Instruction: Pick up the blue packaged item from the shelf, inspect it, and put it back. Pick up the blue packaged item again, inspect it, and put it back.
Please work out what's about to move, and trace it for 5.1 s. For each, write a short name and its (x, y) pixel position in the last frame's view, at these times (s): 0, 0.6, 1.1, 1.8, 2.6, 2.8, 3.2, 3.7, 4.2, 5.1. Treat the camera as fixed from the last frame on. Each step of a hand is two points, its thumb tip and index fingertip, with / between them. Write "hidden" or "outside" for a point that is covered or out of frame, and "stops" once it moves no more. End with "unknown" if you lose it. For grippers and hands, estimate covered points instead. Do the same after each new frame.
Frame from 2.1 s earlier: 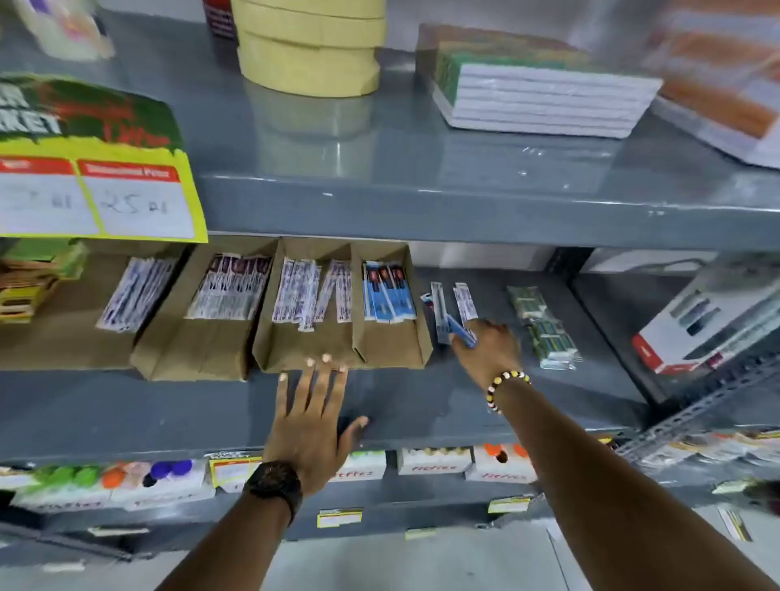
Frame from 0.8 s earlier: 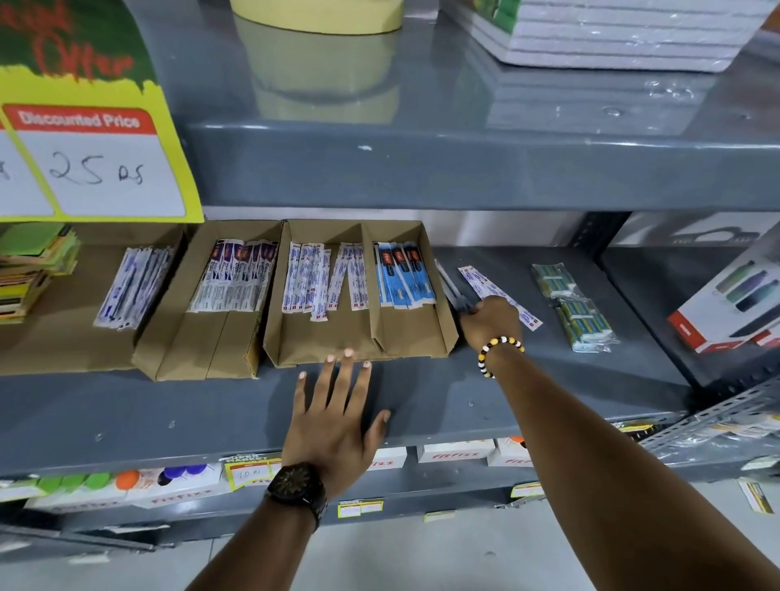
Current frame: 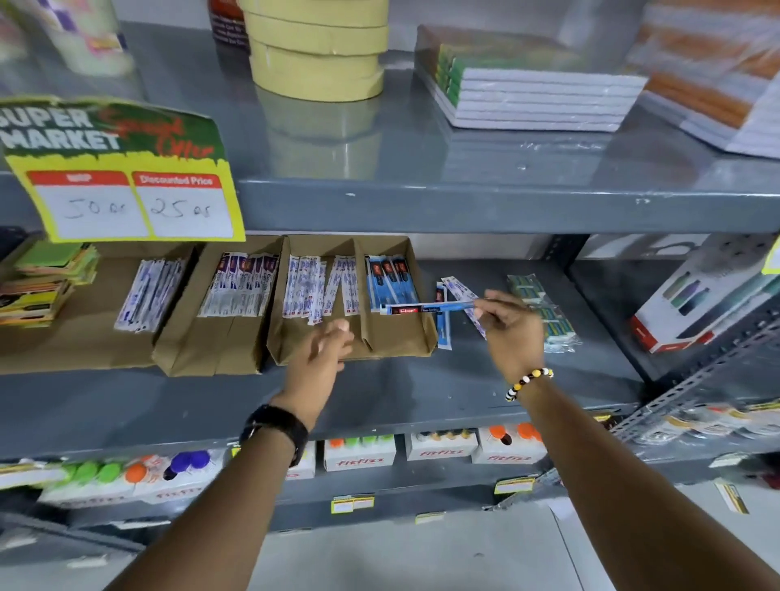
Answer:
blue packaged pen: (429, 307) (397, 332) (393, 343) (396, 285) (376, 307) stops
blue packaged pen: (442, 319) (442, 319) (442, 319) (442, 319) (442, 319) (442, 319) (441, 310) (463, 292) (422, 332) (390, 371)
left hand: (346, 325)/(349, 323) (345, 338)/(344, 328) (342, 334)/(338, 321) (360, 395)/(337, 355) (360, 395)/(337, 351) (361, 394)/(338, 352) (362, 396)/(337, 352) (367, 400)/(341, 354) (338, 319)/(342, 310) (317, 346)/(321, 329)
right hand: (483, 315)/(477, 304) (446, 331)/(450, 307) (440, 352)/(436, 341) (411, 316)/(418, 312) (446, 330)/(457, 343) (446, 344)/(456, 345) (448, 343)/(460, 341) (478, 319)/(481, 323) (462, 331)/(455, 332) (444, 346)/(441, 342)

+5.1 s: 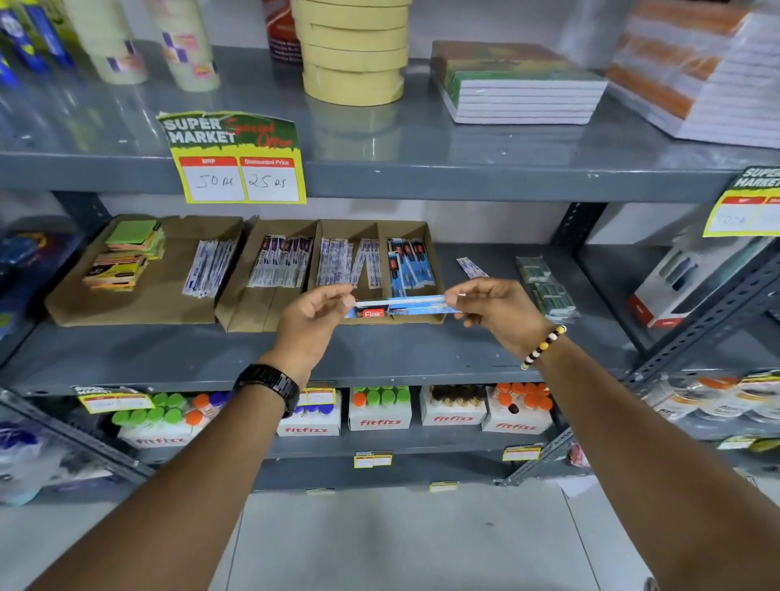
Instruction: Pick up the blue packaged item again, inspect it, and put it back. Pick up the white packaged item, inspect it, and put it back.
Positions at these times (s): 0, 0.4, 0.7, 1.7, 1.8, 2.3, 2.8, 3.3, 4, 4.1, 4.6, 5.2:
blue packaged pen: (403, 307) (424, 286) (412, 271) (403, 276) stops
white packaged pen: (470, 271) (470, 271) (470, 271) (474, 278) (473, 278) (481, 259) (425, 278) (403, 310) (384, 326) (389, 308) (351, 262) (350, 271)
left hand: (348, 297)/(351, 285) (364, 346)/(344, 322) (362, 355)/(349, 332) (360, 357)/(350, 335) (360, 356)/(350, 334) (364, 356)/(348, 330) (362, 295)/(361, 283) (344, 310)/(347, 306) (328, 305)/(335, 307) (331, 318)/(336, 320) (346, 366)/(341, 347) (346, 362)/(343, 341)
right hand: (449, 301)/(447, 299) (455, 301)/(452, 296) (429, 285)/(431, 283) (486, 299)/(494, 308) (485, 301)/(497, 306) (497, 285)/(502, 292) (469, 291)/(467, 290) (457, 306)/(452, 306) (434, 347)/(430, 347) (429, 336)/(426, 337) (362, 286)/(360, 283) (492, 290)/(485, 285)

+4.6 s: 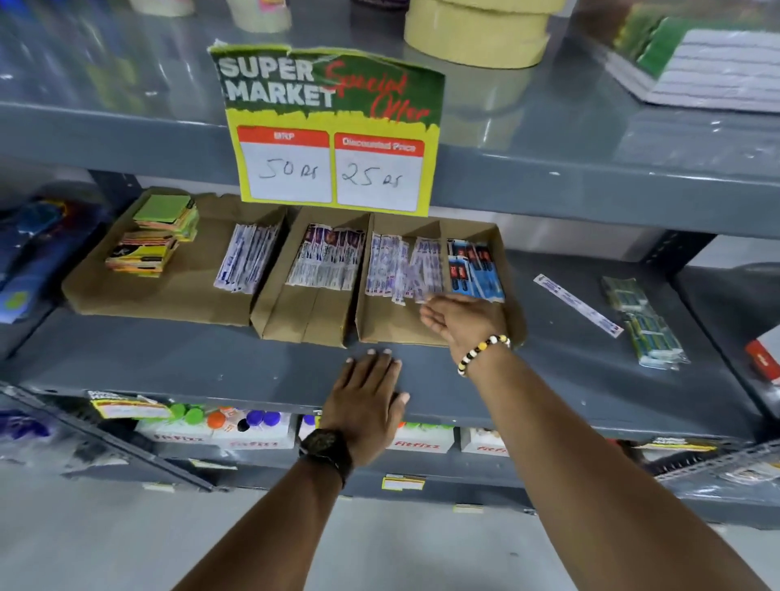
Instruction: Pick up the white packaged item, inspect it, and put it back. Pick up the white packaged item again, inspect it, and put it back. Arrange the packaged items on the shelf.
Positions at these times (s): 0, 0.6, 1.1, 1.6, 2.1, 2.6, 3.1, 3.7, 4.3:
white packaged pen: (578, 305) (567, 294) (573, 302) (572, 304) (543, 353) (524, 366) (482, 354) (402, 293) (397, 302)
left hand: (399, 398)/(391, 370) (399, 392)/(394, 363) (398, 393)/(393, 363) (409, 386)/(398, 356) (466, 324)/(472, 311) (451, 348)/(447, 337) (400, 351)/(406, 336) (410, 384)/(399, 353) (393, 371)/(400, 341)
right hand: (427, 302)/(427, 299) (585, 320)/(574, 312) (605, 327)/(598, 327) (593, 332)/(594, 334) (596, 372)/(586, 363) (601, 382)/(587, 370) (522, 404)/(520, 397) (417, 311)/(420, 306) (445, 337)/(432, 327)

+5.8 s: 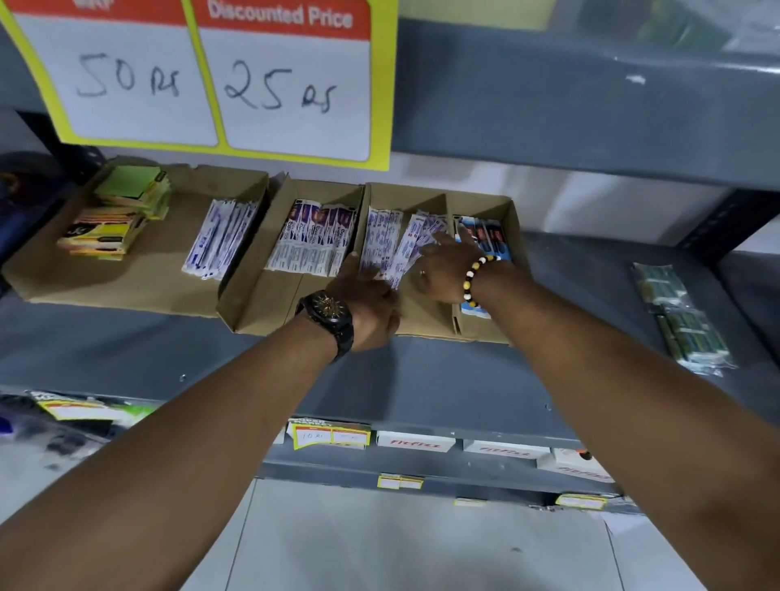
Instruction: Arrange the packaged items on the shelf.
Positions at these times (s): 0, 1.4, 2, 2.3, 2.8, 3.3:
blue packaged pen: (468, 286) (468, 286) (468, 286) (472, 275) (472, 253) (475, 248)
blue packaged pen: (479, 289) (479, 289) (479, 289) (483, 276) (483, 253) (486, 249)
white packaged pen: (403, 253) (406, 247) (430, 239) stops
white packaged pen: (389, 253) (390, 246) (415, 241) stops
left hand: (402, 312)/(388, 301) (381, 296)/(386, 278) (461, 292)/(461, 267) (483, 331)/(485, 320) (471, 310)/(464, 297) (488, 312)/(498, 285)
right hand: (424, 281)/(431, 286) (414, 295)/(414, 281) (525, 287)/(509, 277) (518, 328)/(497, 324) (500, 310)/(489, 306) (503, 312)/(485, 291)

